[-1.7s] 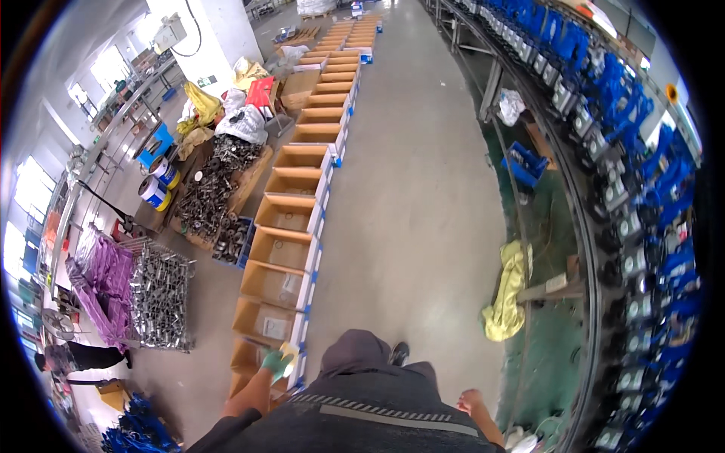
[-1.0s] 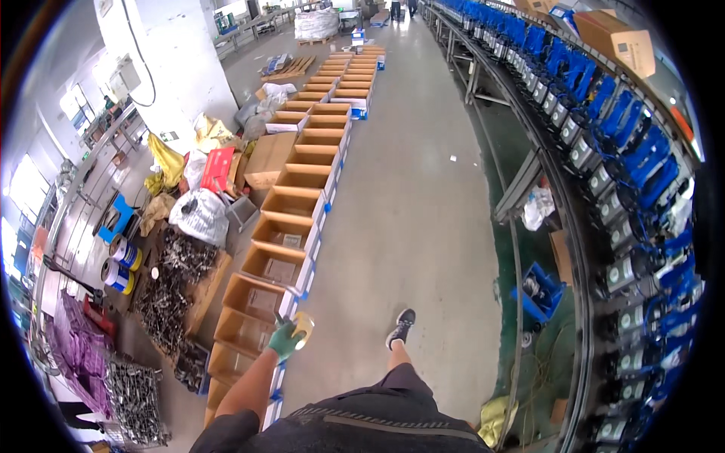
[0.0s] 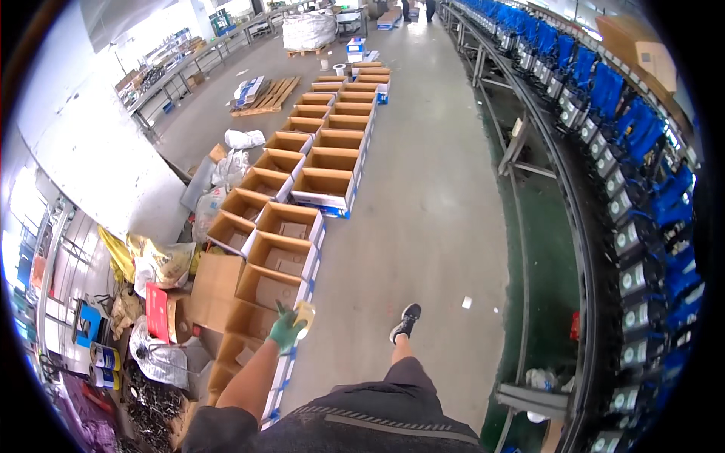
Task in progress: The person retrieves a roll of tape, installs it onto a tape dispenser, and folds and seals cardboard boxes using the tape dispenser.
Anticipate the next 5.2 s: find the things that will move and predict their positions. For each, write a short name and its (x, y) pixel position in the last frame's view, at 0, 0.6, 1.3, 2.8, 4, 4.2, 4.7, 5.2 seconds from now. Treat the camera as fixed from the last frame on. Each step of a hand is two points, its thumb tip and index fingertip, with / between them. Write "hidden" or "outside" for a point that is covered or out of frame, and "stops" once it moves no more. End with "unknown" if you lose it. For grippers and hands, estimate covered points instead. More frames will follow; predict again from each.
roll of clear yellowish packing tape: (304, 319) (339, 251) (382, 104) (396, 21) (349, 12) (345, 15) (343, 20) (341, 47)
left hand: (305, 324)/(303, 320) (347, 233)/(333, 246) (386, 100)/(377, 106) (397, 19)/(395, 21) (353, 10)/(350, 12) (350, 13)/(348, 15) (354, 20)/(353, 21) (348, 31)/(349, 32)
right hand: (445, 427)/(444, 428) (507, 188)/(506, 191) (486, 115)/(485, 115) (449, 42)/(449, 43) (353, 11)/(351, 12) (348, 13)/(347, 14) (343, 19)/(342, 20) (341, 46)/(339, 48)

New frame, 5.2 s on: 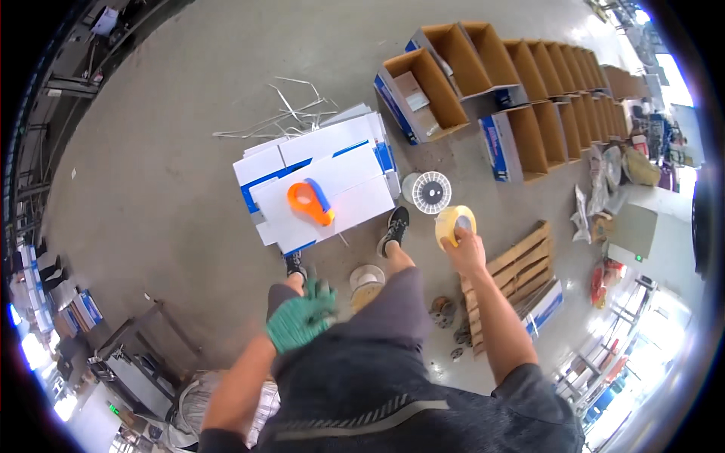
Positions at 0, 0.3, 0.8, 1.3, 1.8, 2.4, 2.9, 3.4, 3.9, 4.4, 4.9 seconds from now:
roll of clear yellowish packing tape: (455, 226) (438, 189) (429, 192) stops
orange and blue tape dispenser: (310, 202) (310, 202) (310, 202) (310, 202) (310, 202) (310, 202) (310, 202) (310, 202) (310, 202) (310, 202) (310, 221)
left hand: (331, 322)/(336, 311) (369, 303)/(372, 297) (382, 266)/(389, 245) (331, 264)/(352, 246) (351, 273)/(348, 268) (354, 270)/(352, 263) (378, 279)/(386, 275) (390, 278)/(395, 276) (369, 278)/(374, 270) (360, 270)/(371, 262) (278, 214)/(290, 193)
right hand: (446, 240)/(454, 237) (429, 202)/(436, 198) (402, 248)/(404, 239) (365, 282)/(360, 276) (361, 276)/(357, 268) (365, 248)/(368, 254) (368, 258)/(355, 251) (383, 231)/(344, 236) (410, 262)/(365, 284) (378, 276)/(336, 287) (451, 198)/(447, 184)

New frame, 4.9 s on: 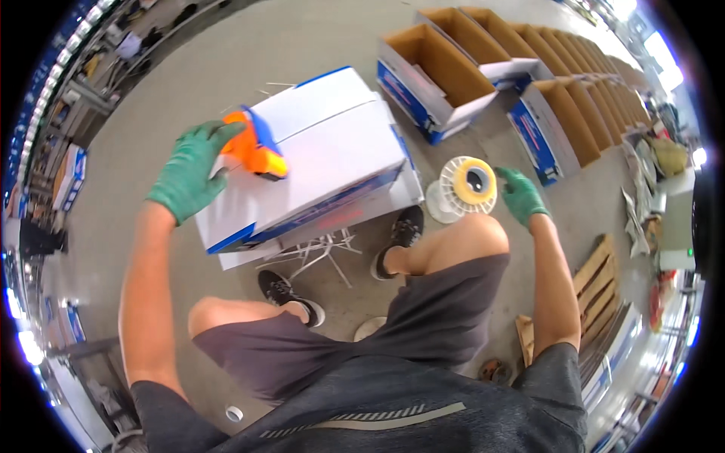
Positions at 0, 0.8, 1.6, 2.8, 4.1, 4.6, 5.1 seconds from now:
roll of clear yellowish packing tape: (475, 181) (477, 176) (351, 326) (334, 308) (365, 318) (368, 306) (364, 301)
orange and blue tape dispenser: (253, 144) (214, 143) (309, 259) (273, 276) (331, 266) (362, 257) (378, 252)
left hand: (217, 167)/(240, 124) (208, 145)/(216, 128) (307, 268)/(314, 245) (281, 289)/(268, 271) (299, 272)/(352, 250) (361, 316)/(346, 275) (355, 305)/(333, 275)
right hand: (508, 188)/(500, 167) (483, 190)/(486, 153) (409, 332)/(373, 288) (367, 299)/(362, 274) (374, 295)/(368, 246) (396, 295)/(375, 251) (399, 262)/(372, 244)

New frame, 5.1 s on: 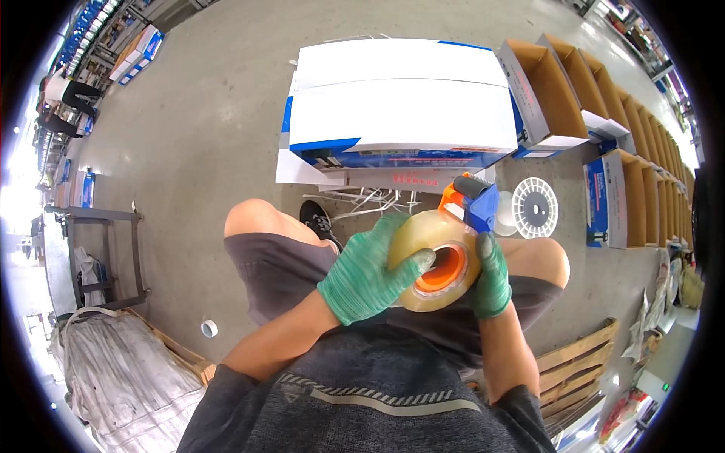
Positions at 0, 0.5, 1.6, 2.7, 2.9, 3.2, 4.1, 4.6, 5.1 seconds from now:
roll of clear yellowish packing tape: (435, 262) (437, 263) (435, 320) hidden hidden (520, 127) (538, 102) (531, 98) (530, 99)
orange and blue tape dispenser: (469, 217) (478, 219) (452, 266) (463, 233) (446, 219) (453, 61) (482, 52) stops
left hand: (430, 260)/(416, 223) (420, 249)/(424, 195) (423, 192)/(432, 181) (362, 211)/(368, 187) (336, 167)/(338, 153) (267, 86)/(265, 77) (292, 95)/(293, 89) (295, 98)/(295, 92) (299, 101)/(303, 91)
right hand: (489, 234)/(456, 211) (477, 254)/(458, 210) (476, 312)/(434, 257) (492, 272)/(472, 194) (493, 245)/(461, 174) (508, 102)/(489, 61) (514, 73)/(509, 57) (510, 73)/(503, 57) (508, 76)/(503, 63)

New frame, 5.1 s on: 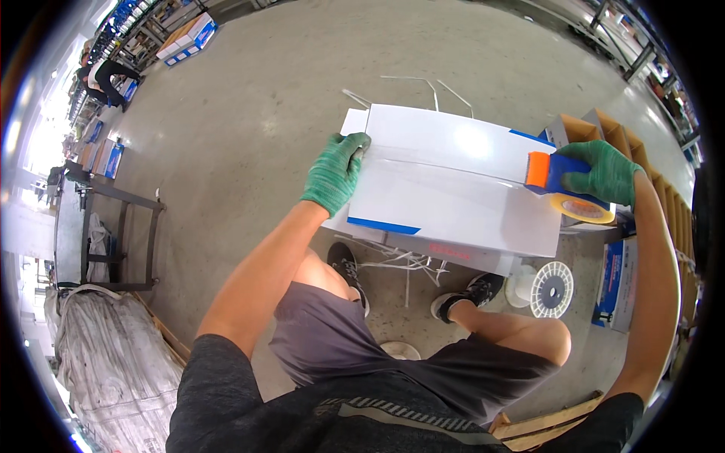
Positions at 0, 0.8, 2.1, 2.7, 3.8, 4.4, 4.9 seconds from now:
roll of clear yellowish packing tape: (581, 207) (620, 227) hidden hidden hidden hidden hidden
orange and blue tape dispenser: (557, 174) (608, 197) hidden (575, 258) (551, 283) stops
white and blue cardboard box: (452, 179) (452, 179) (452, 179) (452, 179) (457, 180) (456, 136) (370, 117)
left hand: (361, 151)/(367, 141) (365, 157)/(394, 135) (361, 160)/(400, 158) (526, 217)/(550, 194) (374, 141)/(381, 142) (259, 121)/(317, 110) (241, 160)/(254, 159)
right hand: (569, 183)/(566, 162) (615, 213)/(610, 183) (564, 217)/(572, 200) (564, 263)/(579, 254) (551, 182)/(540, 187) (573, 209)/(578, 176) (555, 161)/(535, 138)

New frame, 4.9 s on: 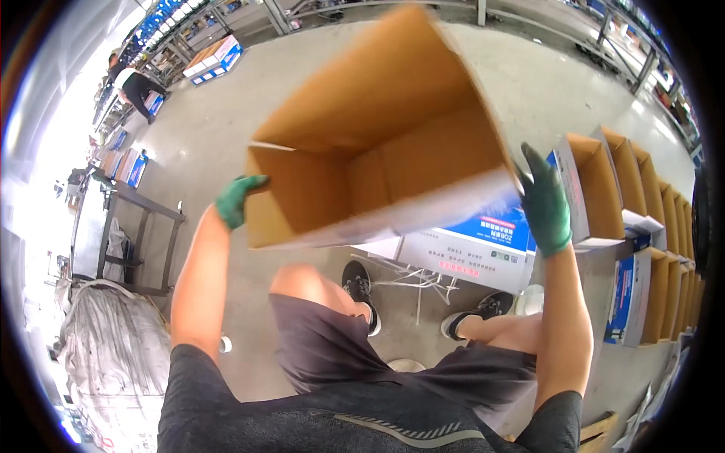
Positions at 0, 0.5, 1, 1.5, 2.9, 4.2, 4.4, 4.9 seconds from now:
white and blue cardboard box: (379, 142) (269, 165) (269, 167) (269, 161) stops
white and blue cardboard box: (459, 246) (459, 246) (459, 246) (447, 184) (462, 185) (429, 172) (437, 176) (434, 188)
left hand: (262, 177)/(274, 178) (238, 206)/(242, 209) (258, 206)/(251, 200) (343, 198)/(338, 195) (314, 123)/(306, 118) (393, 183)/(375, 140) (393, 188)/(372, 137) (384, 159)/(391, 146)
right hand: (548, 170)/(529, 152) (509, 204)/(501, 204) (501, 224)/(497, 223) (521, 253)/(521, 261) (578, 207)/(574, 202) (505, 173)/(512, 156) (525, 119)/(531, 99) (527, 191)/(521, 176)

